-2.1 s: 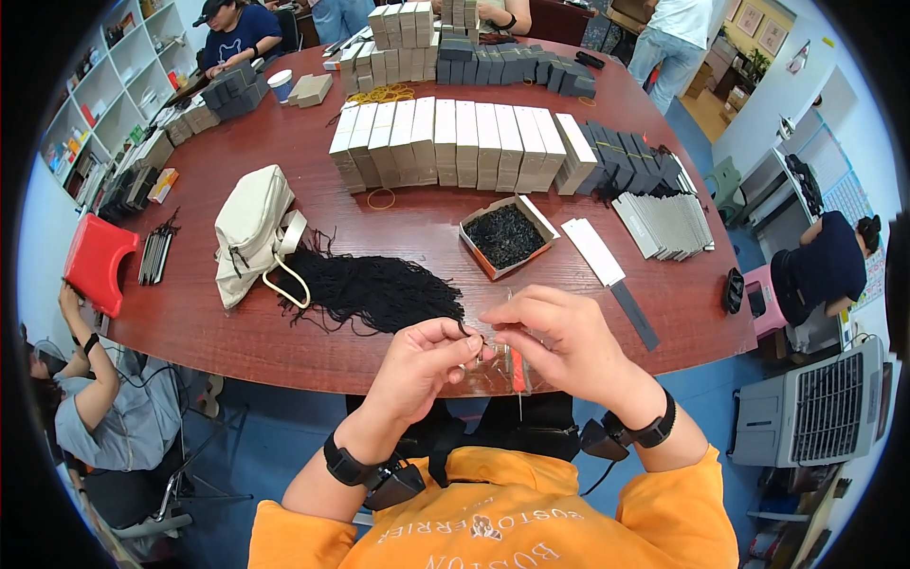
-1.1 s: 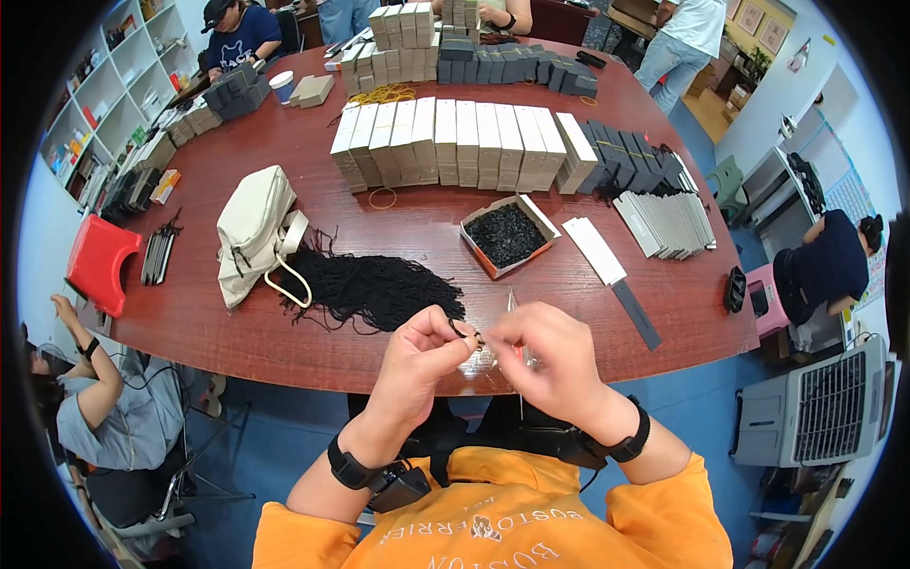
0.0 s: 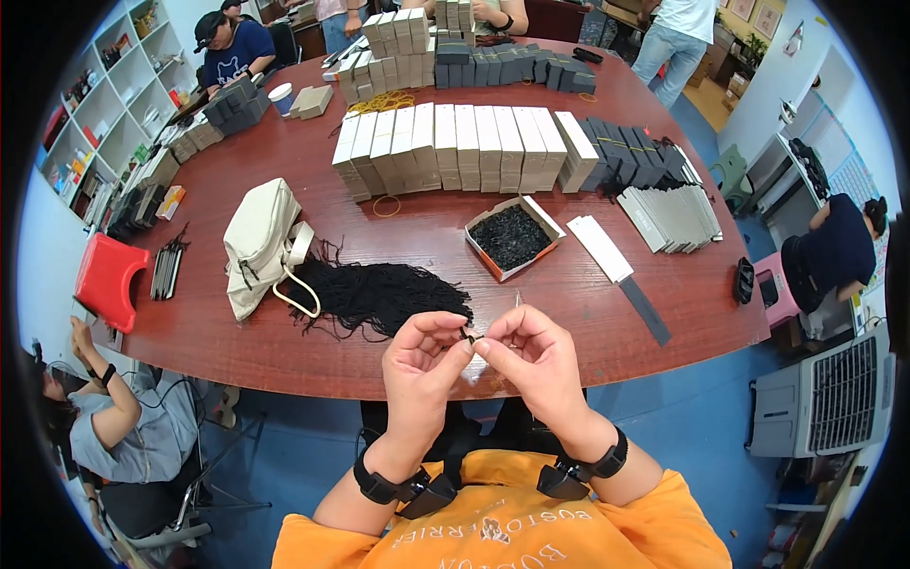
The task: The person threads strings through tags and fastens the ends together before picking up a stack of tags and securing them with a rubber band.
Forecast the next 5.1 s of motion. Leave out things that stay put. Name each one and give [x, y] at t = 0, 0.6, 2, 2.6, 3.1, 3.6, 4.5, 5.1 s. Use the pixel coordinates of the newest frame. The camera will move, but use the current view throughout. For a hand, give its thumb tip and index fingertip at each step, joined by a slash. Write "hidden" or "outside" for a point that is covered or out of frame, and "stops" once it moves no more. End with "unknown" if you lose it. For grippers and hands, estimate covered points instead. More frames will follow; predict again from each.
black string with fastener: [471, 339] [480, 342] [523, 431] [509, 432] [528, 448] [517, 445] [527, 444] hidden
off-white paper tag: [603, 249] [603, 249] [603, 249] [603, 249] [599, 245] [645, 285] [620, 343] [535, 436]
dark gray paper tag: [646, 310] [646, 310] [646, 310] [646, 310] [646, 310] [646, 310] [617, 348] [526, 444]
left hand: [470, 345]/[455, 322] [458, 345]/[460, 340] [515, 423]/[502, 409] [504, 419]/[502, 391] [523, 455]/[523, 452] [515, 449]/[513, 448] [523, 447]/[523, 444] [510, 447]/[515, 446]
right hand: [482, 342]/[489, 343] [507, 338]/[504, 341] [539, 436]/[533, 430] [517, 462]/[512, 459] [604, 257]/[617, 247] [644, 292]/[657, 280] [628, 359]/[627, 356] [532, 449]/[533, 453]

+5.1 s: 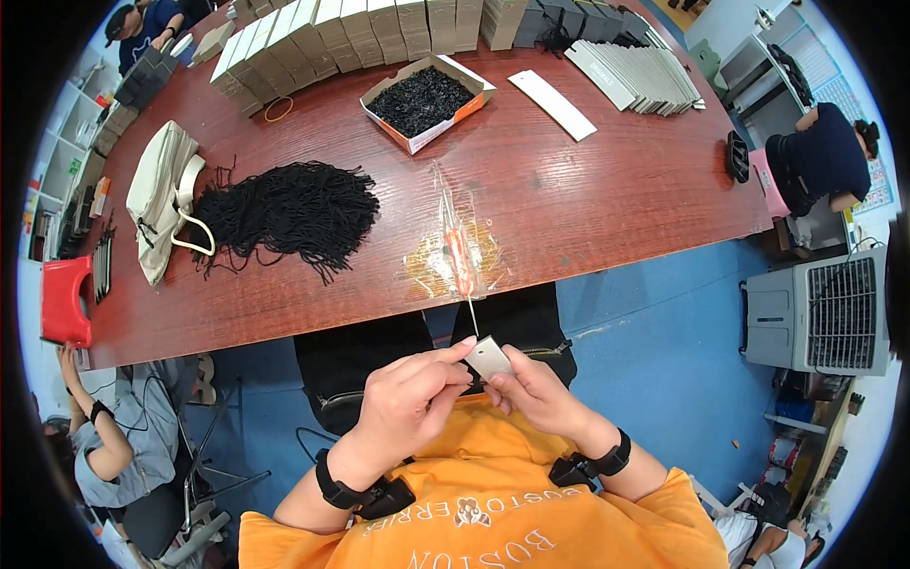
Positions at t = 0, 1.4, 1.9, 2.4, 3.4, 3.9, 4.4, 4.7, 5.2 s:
black string with fastener: hidden hidden [466, 363] [448, 359] [422, 234] [512, 179] hidden hidden hidden
off-white paper tag: [489, 358] hidden hidden [464, 377] [465, 299] [466, 255] [451, 239] [464, 166] [583, 74]
dark gray paper tag: [476, 371] [471, 347] [475, 353] [471, 362] hidden hidden [457, 231] hidden hidden
left hand: [457, 378]/[460, 376] [453, 360]/[450, 363] [447, 376]/[443, 377] [417, 363]/[428, 346] [421, 247]/[396, 165] [483, 261]/[494, 239] [389, 163]/[433, 160] [376, 138]/[417, 139] [318, 196]/[347, 192]
right hand: [492, 374]/[495, 378] [485, 350]/[467, 329] [493, 344]/[499, 346] [542, 323]/[540, 329] [472, 241]/[419, 189] [565, 105]/[556, 67] [478, 189]/[472, 123] [523, 174]/[521, 163] [604, 75]/[614, 74]

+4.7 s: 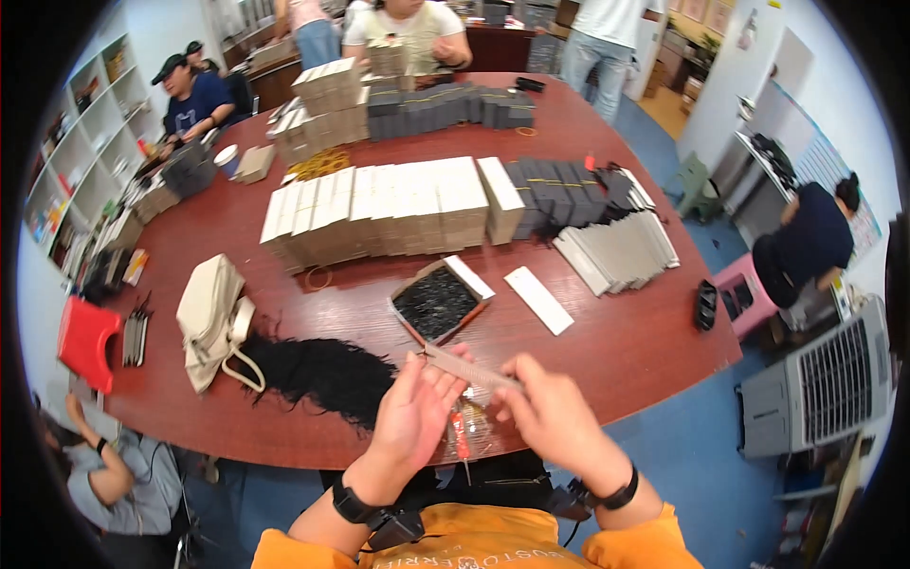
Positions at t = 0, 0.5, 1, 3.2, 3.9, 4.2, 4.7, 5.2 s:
off-white paper tag: [471, 373] [571, 258] [580, 259] [584, 268] stops
stack of dark gray tags: hidden hidden hidden [552, 372] [560, 385] [565, 408] [578, 425] [599, 416]
yellow rubber band: hidden hidden hidden [567, 383] [557, 387] [563, 422] [562, 474] hidden
left hand: [410, 352]/[438, 352] [367, 384]/[388, 384] [304, 397]/[318, 396] [544, 406]/[545, 385] [538, 393]/[537, 393] [547, 415]/[551, 414] [559, 496]/[528, 480] [569, 475]/[536, 476]
right hand: [510, 384]/[510, 374] [591, 261]/[600, 259] [600, 271]/[616, 264] [551, 398]/[572, 388] [586, 362]/[563, 376] [561, 378]/[544, 384] [593, 413]/[560, 393] [656, 384]/[612, 372]

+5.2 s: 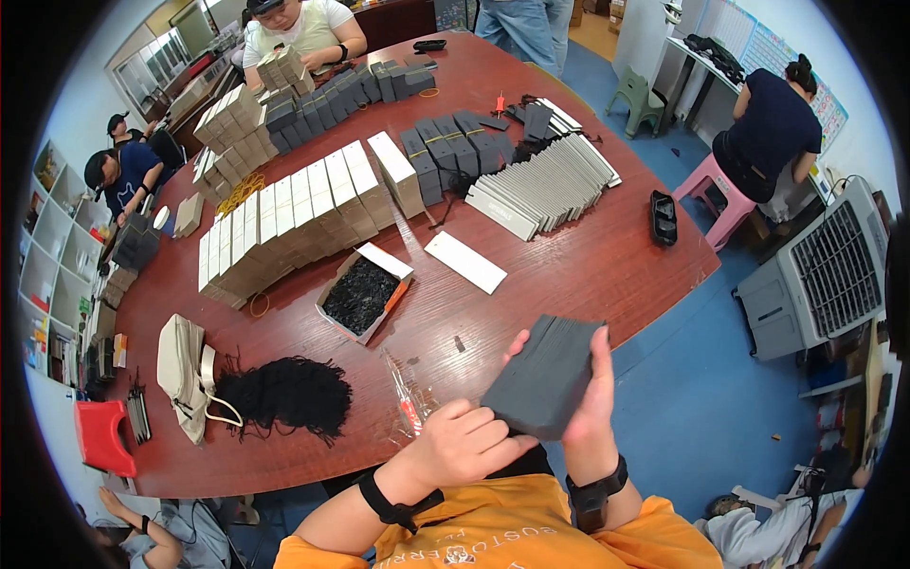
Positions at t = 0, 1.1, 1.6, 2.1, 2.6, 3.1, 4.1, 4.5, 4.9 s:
stack of dark gray tags: [545, 377] [555, 330] [576, 326] [571, 310] [567, 304] stops
yellow rubber band: hidden [503, 262] [551, 269] [526, 256] [494, 239] hidden hidden hidden hidden
dark gray printed tag: hidden hidden hidden hidden hidden hidden [537, 112] [558, 100] [517, 126]
left hand: [527, 448]/[483, 459] [537, 359]/[512, 237] [547, 327]/[568, 265] [544, 315]/[565, 283] [520, 296]/[511, 220] [426, 353]/[413, 300] [424, 330]/[418, 293] [423, 330]/[418, 295] [425, 330]/[424, 299]
right hand: [603, 327]/[547, 325] [526, 348]/[513, 331] [546, 323]/[547, 305] [568, 350]/[582, 272] [574, 190]/[594, 173] [523, 134]/[551, 140] [535, 137]/[554, 134] [544, 119]/[560, 124] [524, 143]/[547, 136]

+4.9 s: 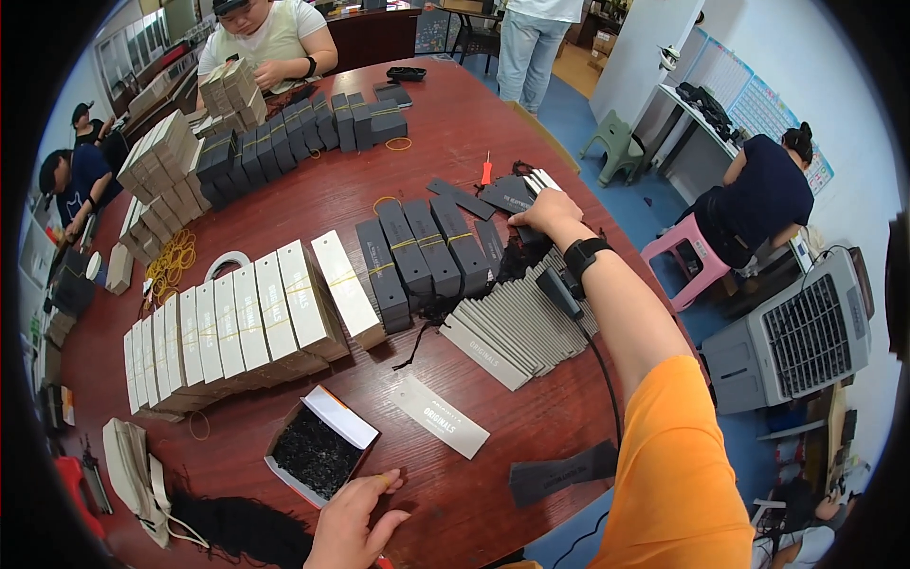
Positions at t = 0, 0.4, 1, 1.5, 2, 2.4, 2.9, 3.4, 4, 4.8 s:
dark gray printed tag: [461, 198] [461, 198] [461, 198] [453, 196] [433, 314] outside [376, 568] [390, 555] [393, 536] [368, 482]
dark gray printed tag: [506, 199] [521, 184] [543, 162] [474, 180] [456, 367] hidden outside outside outside [528, 194]
left hand: [403, 511]/[398, 476] [406, 514]/[400, 480] [417, 510]/[413, 476] [413, 500]/[410, 465] [454, 506]/[440, 450] outside/[410, 535] [374, 564]/[390, 555] [381, 545]/[406, 535] [381, 528]/[405, 515] [364, 478]/[382, 469]
right hand: [514, 224]/[540, 214] [519, 208]/[543, 198] [539, 182]/[548, 182] [468, 215]/[489, 199] [510, 262]/[517, 250] outside outside [453, 565]/[459, 559] [528, 502]/[530, 494] [531, 204]/[555, 206]

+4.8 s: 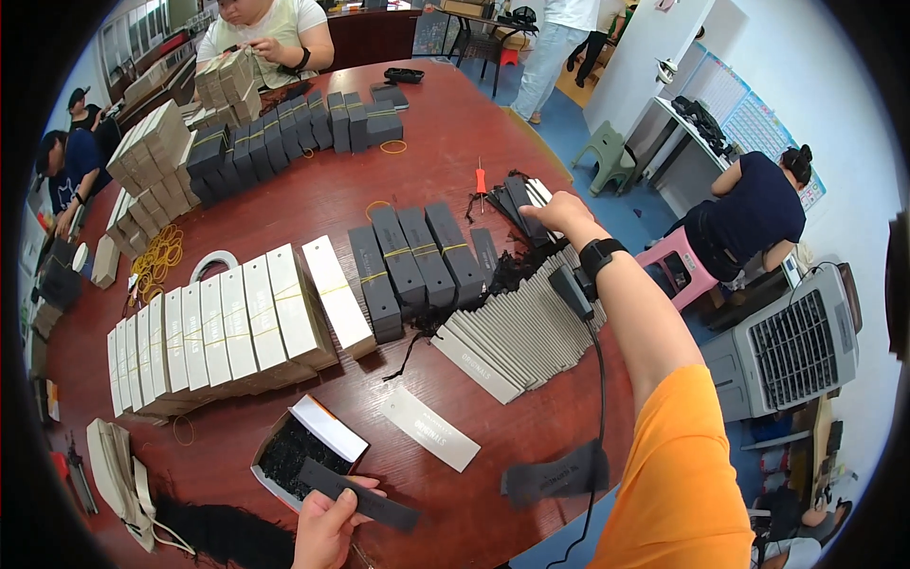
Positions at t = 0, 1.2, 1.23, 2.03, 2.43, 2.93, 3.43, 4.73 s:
stack of dark gray tags: [555, 475] [555, 475] [555, 475] [555, 475] [555, 475] [555, 475] [555, 475] [554, 457]
dark gray printed tag: [358, 495] hidden hidden [378, 517] [379, 518] [406, 551] outside [463, 538]
dark gray printed tag: [525, 206] [486, 210] [478, 208] [478, 208] [478, 208] hidden hidden hidden
dark gray printed tag: [485, 253] [485, 253] [485, 253] [487, 238] [500, 199] [594, 402] outside hidden
right hand: [525, 215]/[549, 217] [492, 233]/[507, 216] [490, 240]/[503, 223] [478, 213]/[480, 213] [504, 189]/[504, 183] [613, 364]/[599, 379] outside/[480, 564] [562, 486]/[575, 396]

